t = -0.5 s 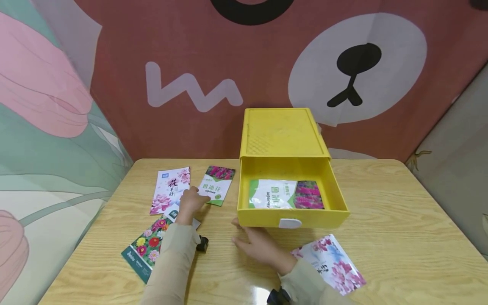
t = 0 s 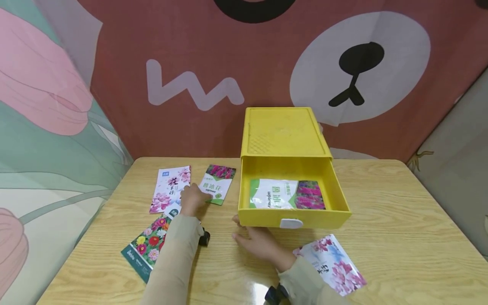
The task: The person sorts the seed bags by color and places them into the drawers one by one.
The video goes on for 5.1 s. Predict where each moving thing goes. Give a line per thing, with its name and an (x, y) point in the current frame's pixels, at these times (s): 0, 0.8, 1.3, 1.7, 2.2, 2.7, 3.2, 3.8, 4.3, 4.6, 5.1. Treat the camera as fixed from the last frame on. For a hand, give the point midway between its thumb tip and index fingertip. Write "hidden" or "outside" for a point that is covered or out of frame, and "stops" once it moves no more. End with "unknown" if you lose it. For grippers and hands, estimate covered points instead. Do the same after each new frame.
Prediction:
green and white seed bag with magenta flowers: (217, 184) (212, 183) (208, 184) (201, 188) (191, 201) (184, 223) (177, 238) (167, 255) (159, 271) hidden hidden
left hand: (206, 194) (204, 195) (199, 194) (191, 189) (184, 193) (180, 202) (174, 210) (169, 216) (156, 215) (152, 211) (159, 197)
right hand: (235, 227) (233, 221) (228, 219) (223, 218) (222, 217) (220, 218) (224, 215) (216, 227) (211, 237) (212, 237) (234, 228)

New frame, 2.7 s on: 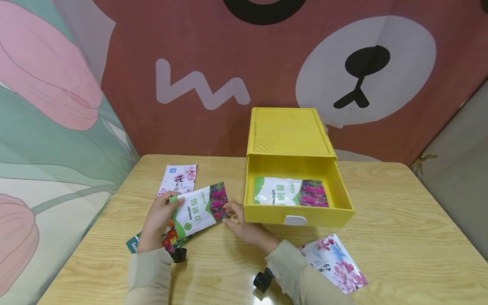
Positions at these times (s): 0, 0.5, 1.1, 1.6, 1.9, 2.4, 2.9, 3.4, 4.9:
green and white seed bag with magenta flowers: (198, 210) (197, 219) (190, 229) (185, 231) (186, 228) (203, 217) (240, 192) (272, 183) (299, 187)
left hand: (185, 199) (180, 206) (175, 211) (163, 209) (159, 205) (168, 191) (197, 170) (220, 166) (260, 175)
right hand: (225, 214) (229, 212) (220, 223) (216, 232) (217, 232) (240, 222) (286, 202) (322, 188) (345, 176)

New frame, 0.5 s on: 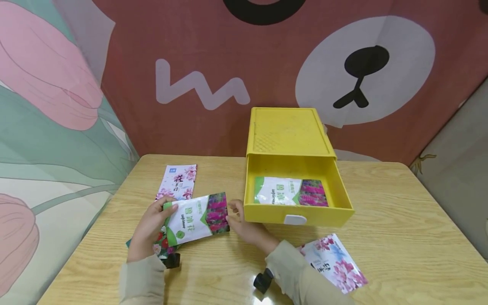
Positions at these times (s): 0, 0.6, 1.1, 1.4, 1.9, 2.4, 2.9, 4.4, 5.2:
green and white seed bag with magenta flowers: (197, 219) (190, 229) (185, 230) (186, 227) (203, 217) (240, 191) (272, 182) (299, 186) (295, 190)
left hand: (180, 206) (175, 211) (163, 209) (160, 204) (168, 191) (197, 169) (220, 166) (260, 175) (269, 181)
right hand: (229, 211) (220, 223) (216, 231) (217, 231) (240, 222) (286, 201) (322, 188) (345, 175) (328, 183)

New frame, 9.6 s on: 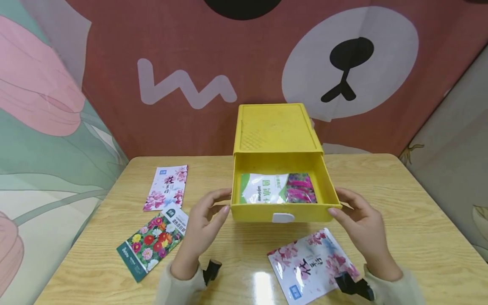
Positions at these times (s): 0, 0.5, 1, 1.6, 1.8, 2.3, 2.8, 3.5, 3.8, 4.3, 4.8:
yellow drawer with white handle: (284, 188) (283, 187) (282, 182) (281, 176) (280, 173) (279, 168) (278, 165) stops
left hand: (233, 199) (237, 205) (237, 195) (238, 187) (239, 183) (238, 174) (238, 170) (239, 167) (239, 167) (246, 172) (257, 179)
right hand: (336, 200) (336, 205) (333, 196) (330, 185) (330, 181) (328, 174) (322, 167) (322, 165) (322, 164) (323, 169) (328, 188)

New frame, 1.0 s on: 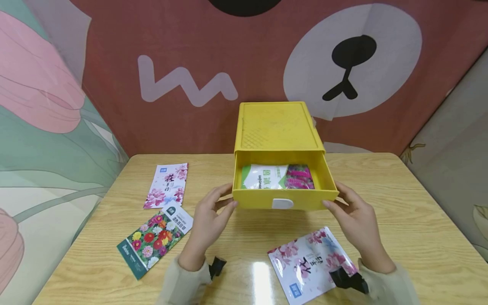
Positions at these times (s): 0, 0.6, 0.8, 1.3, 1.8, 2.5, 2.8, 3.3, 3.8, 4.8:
yellow drawer with white handle: (283, 180) (282, 175) (281, 172) (280, 166) (279, 164) stops
left hand: (238, 193) (239, 185) (239, 181) (239, 172) (239, 168) (240, 166) (240, 165) (247, 171) (258, 178) (270, 182)
right hand: (334, 195) (331, 184) (330, 180) (329, 173) (324, 166) (323, 164) (323, 163) (324, 168) (329, 187) (334, 220)

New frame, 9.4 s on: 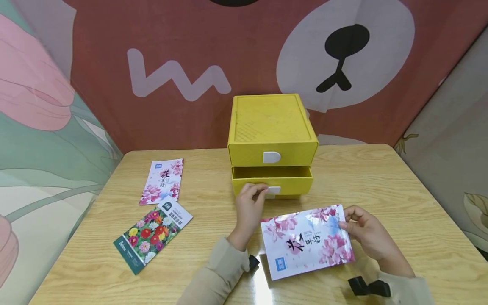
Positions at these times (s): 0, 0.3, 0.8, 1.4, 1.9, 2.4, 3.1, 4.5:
yellow drawer with white handle: (272, 182) (272, 182) (272, 181) (255, 183) (250, 188) (248, 190) (273, 203) (275, 206)
white seed bag with pink blossoms: (307, 241) (307, 234) (307, 220) (308, 207) (307, 197) (307, 186) (304, 177) (291, 173)
left hand: (270, 189) (271, 191) (269, 195) (268, 201) (266, 210) (270, 213) (270, 219) (270, 227)
right hand: (342, 221) (347, 218) (349, 210) (351, 201) (351, 192) (353, 182) (353, 178) (336, 169)

